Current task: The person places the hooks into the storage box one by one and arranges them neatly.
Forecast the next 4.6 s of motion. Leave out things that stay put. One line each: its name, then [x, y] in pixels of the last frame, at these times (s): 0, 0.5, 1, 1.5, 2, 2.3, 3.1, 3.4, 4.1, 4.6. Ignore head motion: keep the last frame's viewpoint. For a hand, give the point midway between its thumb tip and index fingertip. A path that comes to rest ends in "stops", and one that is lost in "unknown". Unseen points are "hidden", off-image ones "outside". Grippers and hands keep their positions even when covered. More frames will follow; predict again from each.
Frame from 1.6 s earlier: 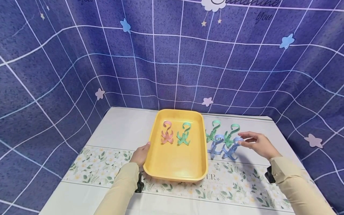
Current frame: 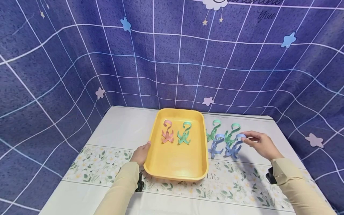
blue plastic claw hook: [234, 148] [236, 143] [237, 135] [237, 128] [233, 125] [229, 126] [215, 126] [208, 127] [194, 132] [184, 137]
right hand: [237, 137] [240, 132] [242, 123] [242, 115] [237, 111] [232, 110] [216, 110] [210, 111] [193, 118] [182, 124]

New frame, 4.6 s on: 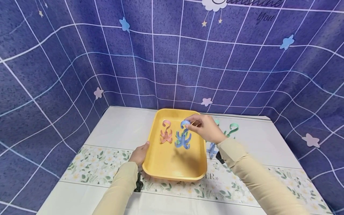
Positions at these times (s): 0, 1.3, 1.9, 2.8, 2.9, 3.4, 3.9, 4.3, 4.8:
blue plastic claw hook: [183, 137] [167, 147] [166, 148] stops
right hand: [181, 125] [164, 137] [162, 137] [161, 137] [160, 137] [161, 137] [165, 134] [172, 129] [178, 128]

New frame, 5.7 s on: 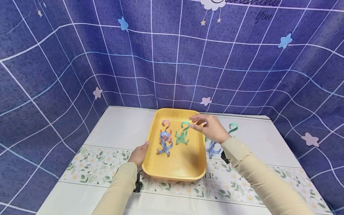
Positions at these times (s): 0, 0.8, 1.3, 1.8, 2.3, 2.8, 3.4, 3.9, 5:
blue plastic claw hook: [213, 149] [213, 149] [213, 149] [213, 149] [213, 149] [216, 146] [216, 145] [219, 138] [210, 133]
right hand: [186, 123] [203, 123] [213, 126] [215, 132] [214, 135] [214, 137] [216, 134] [219, 128] [209, 123]

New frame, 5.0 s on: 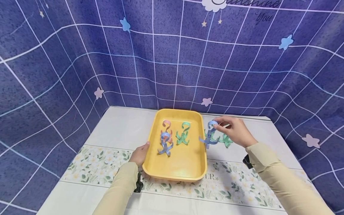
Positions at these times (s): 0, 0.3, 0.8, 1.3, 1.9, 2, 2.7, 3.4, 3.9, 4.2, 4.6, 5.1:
blue plastic claw hook: [209, 136] [205, 136] [197, 138] [189, 142] [185, 146] [184, 146] stops
right hand: [210, 124] [205, 125] [196, 127] [189, 131] [184, 136] [183, 136] [179, 137] [180, 138] [187, 135] [193, 132] [201, 129] [215, 127]

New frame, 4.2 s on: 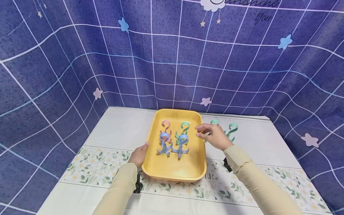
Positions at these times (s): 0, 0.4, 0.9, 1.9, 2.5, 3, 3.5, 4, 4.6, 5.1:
green plastic claw hook: [230, 134] [230, 134] [230, 134] [230, 134] [228, 138] [229, 144] [225, 143] [218, 143] [205, 149] [192, 152]
right hand: [192, 132] [201, 129] [214, 127] [234, 124] [231, 127] [230, 128] [227, 128] [220, 129] [205, 135] [190, 140]

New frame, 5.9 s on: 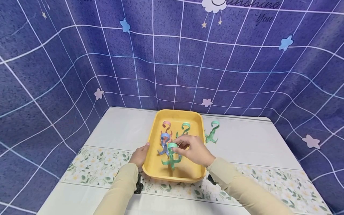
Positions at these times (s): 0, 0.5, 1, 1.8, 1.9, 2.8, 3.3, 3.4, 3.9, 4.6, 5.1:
green plastic claw hook: [171, 157] [163, 159] [163, 161] stops
right hand: [169, 147] [160, 151] [160, 154] [160, 153] [160, 152] [188, 133] [203, 130] [205, 129] [216, 125] [215, 122] [213, 123]

